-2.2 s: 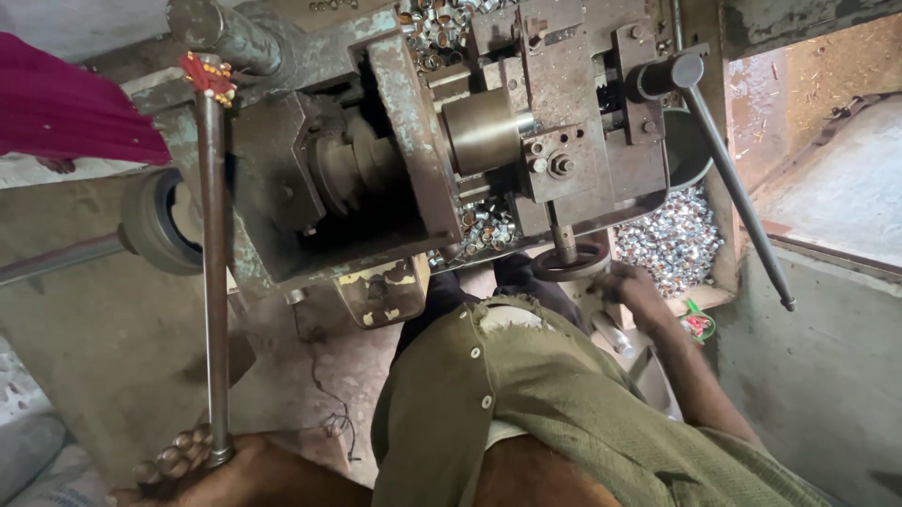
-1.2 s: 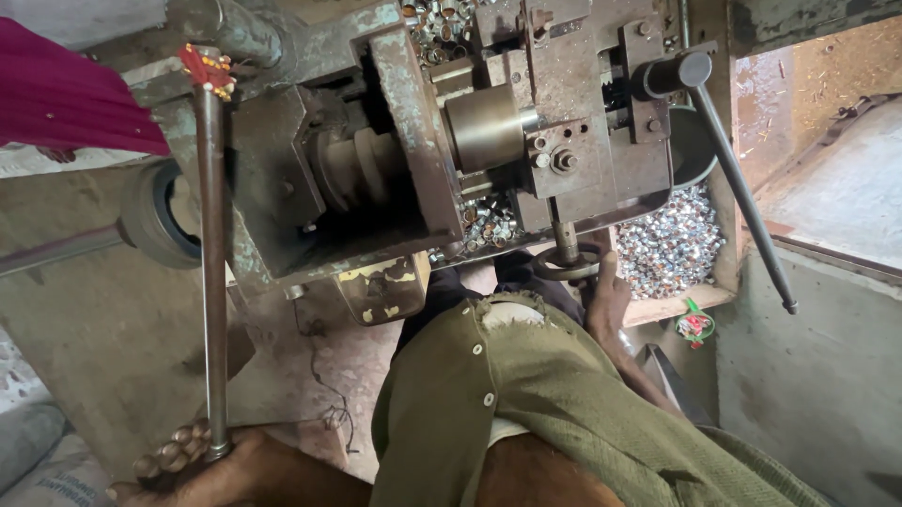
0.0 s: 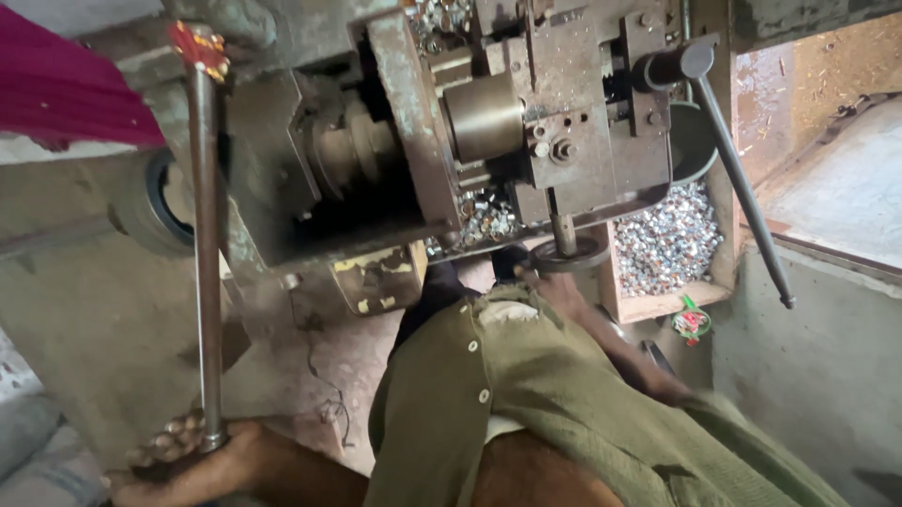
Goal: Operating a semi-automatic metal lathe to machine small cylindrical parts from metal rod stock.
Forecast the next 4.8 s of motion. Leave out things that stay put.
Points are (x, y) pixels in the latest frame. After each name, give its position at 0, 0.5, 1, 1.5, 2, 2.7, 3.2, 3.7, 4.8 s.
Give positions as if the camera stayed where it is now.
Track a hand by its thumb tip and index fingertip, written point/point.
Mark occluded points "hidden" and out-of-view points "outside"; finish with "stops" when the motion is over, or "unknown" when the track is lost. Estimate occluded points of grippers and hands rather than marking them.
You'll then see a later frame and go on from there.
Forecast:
left hand: (130, 503)/(143, 449) (127, 490)/(145, 452) (174, 459)/(107, 474) (156, 457)/(114, 461) (102, 492)/(143, 449) (113, 491)/(145, 450) (144, 471)/(140, 455) (194, 451)/(128, 469) (115, 494)/(134, 449)
right hand: (532, 269)/(540, 276) (536, 274)/(535, 266) (556, 282)/(548, 273) (592, 252)/(570, 267) (628, 242)/(596, 273) (579, 281)/(568, 282) (548, 282)/(540, 262) (544, 278)/(539, 266) (528, 275)/(531, 275)

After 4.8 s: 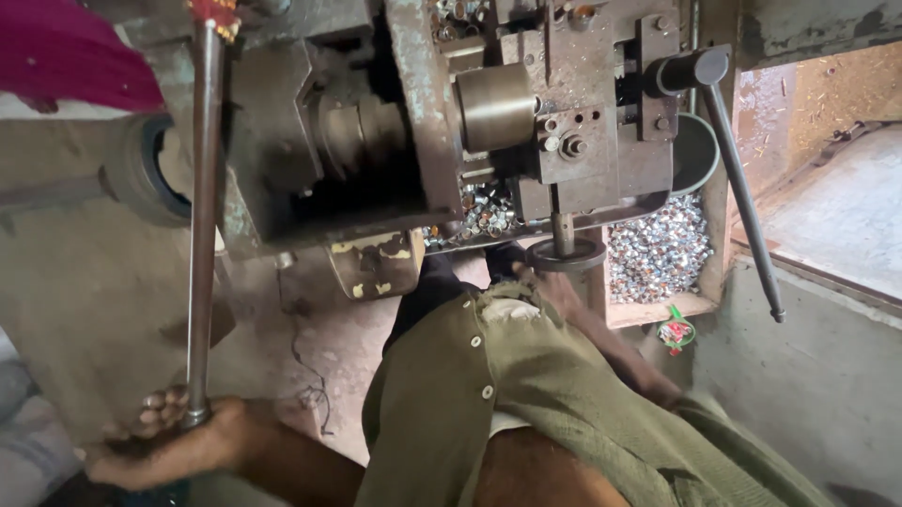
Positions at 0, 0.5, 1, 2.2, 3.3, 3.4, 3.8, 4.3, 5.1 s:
left hand: (96, 470)/(117, 425) (103, 458)/(138, 422) (74, 468)/(104, 425) (89, 468)/(130, 427) (222, 415)/(81, 455) (224, 416)/(81, 455) (122, 448)/(104, 441) (103, 469)/(120, 435) (122, 462)/(139, 426)
right hand: (525, 269)/(527, 269) (534, 268)/(527, 255) (577, 272)/(573, 256) (550, 261)/(543, 272) (581, 267)/(573, 269) (560, 261)/(561, 256) (609, 248)/(574, 257) (621, 246)/(588, 270) (539, 262)/(534, 252)

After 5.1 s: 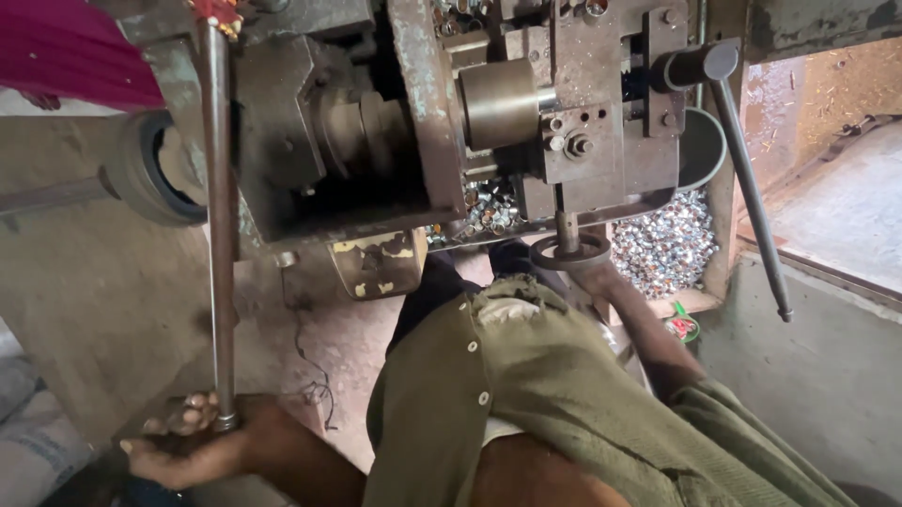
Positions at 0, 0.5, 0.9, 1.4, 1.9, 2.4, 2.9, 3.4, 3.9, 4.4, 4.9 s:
long steel lever with red thread: (221, 223) (199, 221) (200, 225) (199, 225) (216, 227) (221, 226) (217, 230) (222, 237) stops
left hand: (127, 458)/(145, 423) (100, 474)/(124, 431) (85, 470)/(115, 423) (88, 471)/(124, 429) (109, 466)/(141, 428) (127, 471)/(126, 428) (133, 484)/(146, 424) (127, 470)/(155, 425) (125, 475)/(174, 430) (132, 460)/(165, 421) (158, 430)/(141, 430)
right hand: (543, 259)/(538, 249) (569, 258)/(565, 243) (610, 250)/(576, 261) (625, 242)/(590, 259) (582, 265)/(576, 264) (560, 263)/(548, 254) (557, 269)/(554, 258) (635, 247)/(592, 255) (596, 259)/(577, 258) (580, 280)/(569, 286) (565, 277)/(561, 261)

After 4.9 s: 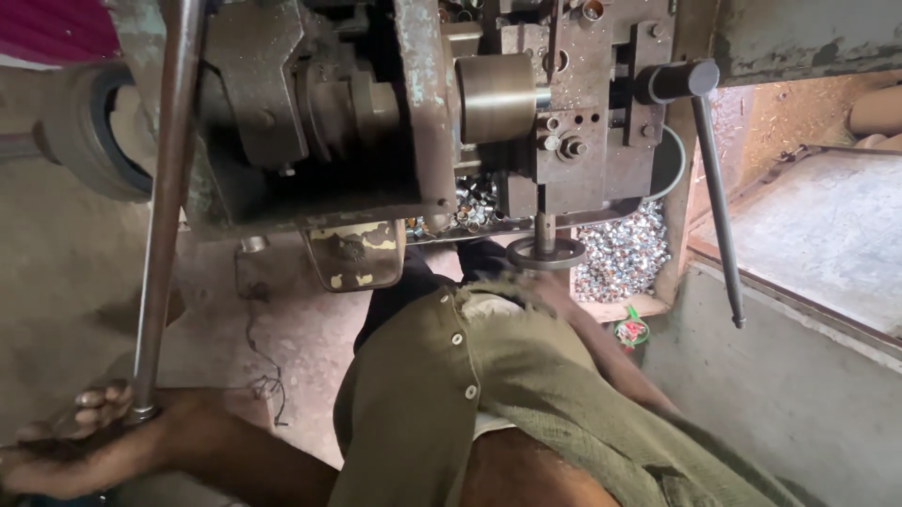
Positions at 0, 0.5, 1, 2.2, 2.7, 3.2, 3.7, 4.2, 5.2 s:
left hand: (72, 432)/(48, 433) (44, 479)/(58, 424) (81, 428)/(19, 445) (124, 392)/(37, 455) (66, 446)/(64, 424) (95, 415)/(26, 441) (64, 467)/(39, 425) (103, 408)/(34, 447) (48, 480)/(68, 426)
right hand: (526, 273)/(523, 257) (555, 257)/(538, 271) (606, 243)/(562, 255) (522, 263)/(513, 254) (522, 271)/(524, 255) (602, 243)/(560, 248) (554, 251)/(535, 261) (528, 280)/(523, 271) (550, 261)/(540, 258)

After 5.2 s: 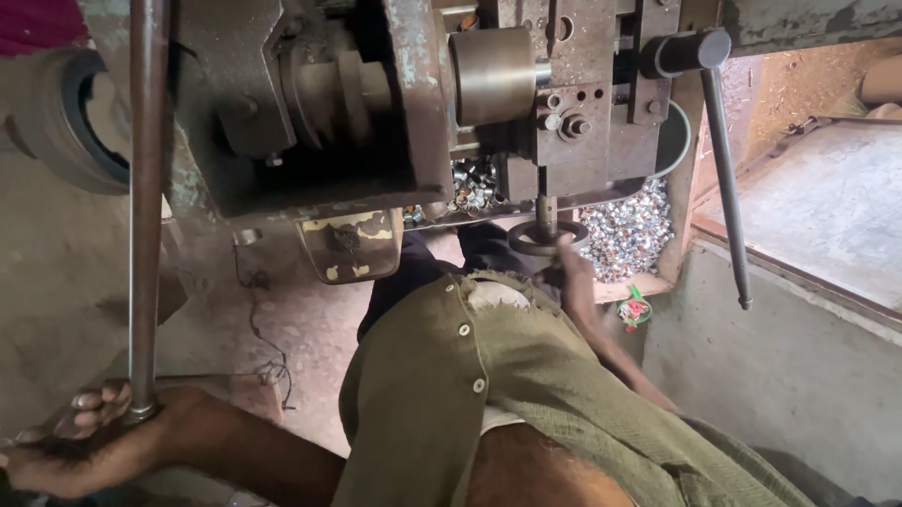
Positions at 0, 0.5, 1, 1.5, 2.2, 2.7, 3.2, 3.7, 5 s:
left hand: (42, 477)/(62, 422) (85, 403)/(25, 440) (65, 453)/(22, 442) (71, 457)/(58, 432) (69, 448)/(7, 448) (30, 483)/(48, 424) (78, 431)/(31, 441) (78, 461)/(40, 442) (27, 488)/(61, 426)
right hand: (552, 245)/(542, 242) (609, 225)/(564, 238) (541, 246)/(541, 236) (530, 246)/(520, 236) (555, 244)/(540, 252) (614, 228)/(564, 235) (516, 244)/(518, 234) (529, 256)/(512, 234) (608, 227)/(561, 232)

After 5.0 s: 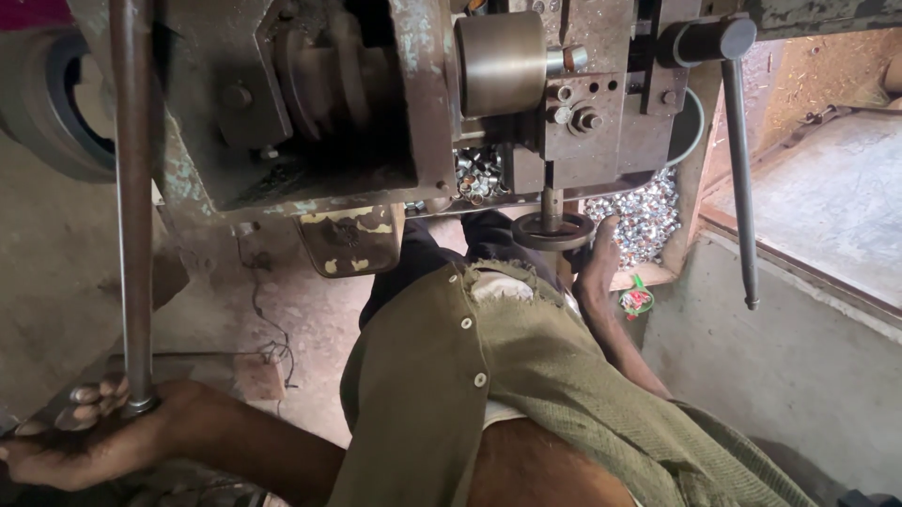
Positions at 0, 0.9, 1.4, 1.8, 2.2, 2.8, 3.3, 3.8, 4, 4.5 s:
long steel lever with red thread: (134, 197) (140, 194) (136, 198) (134, 198) (129, 198) (137, 201) (154, 194) (136, 197) stops
left hand: (26, 477)/(59, 415) (49, 458)/(77, 413) (50, 464)/(45, 415) (70, 456)/(52, 428) (66, 450)/(21, 431) (52, 455)/(36, 425) (124, 396)/(43, 449) (51, 458)/(37, 416) (64, 449)/(60, 412) (53, 464)/(62, 415)
right hand: (616, 220)/(567, 224) (524, 252)/(521, 251) (545, 253)/(542, 231) (553, 244)/(546, 231) (617, 220)/(569, 226) (554, 240)/(549, 235) (543, 242)/(527, 232) (543, 237)/(542, 222) (557, 244)/(545, 256) (618, 219)/(569, 224)

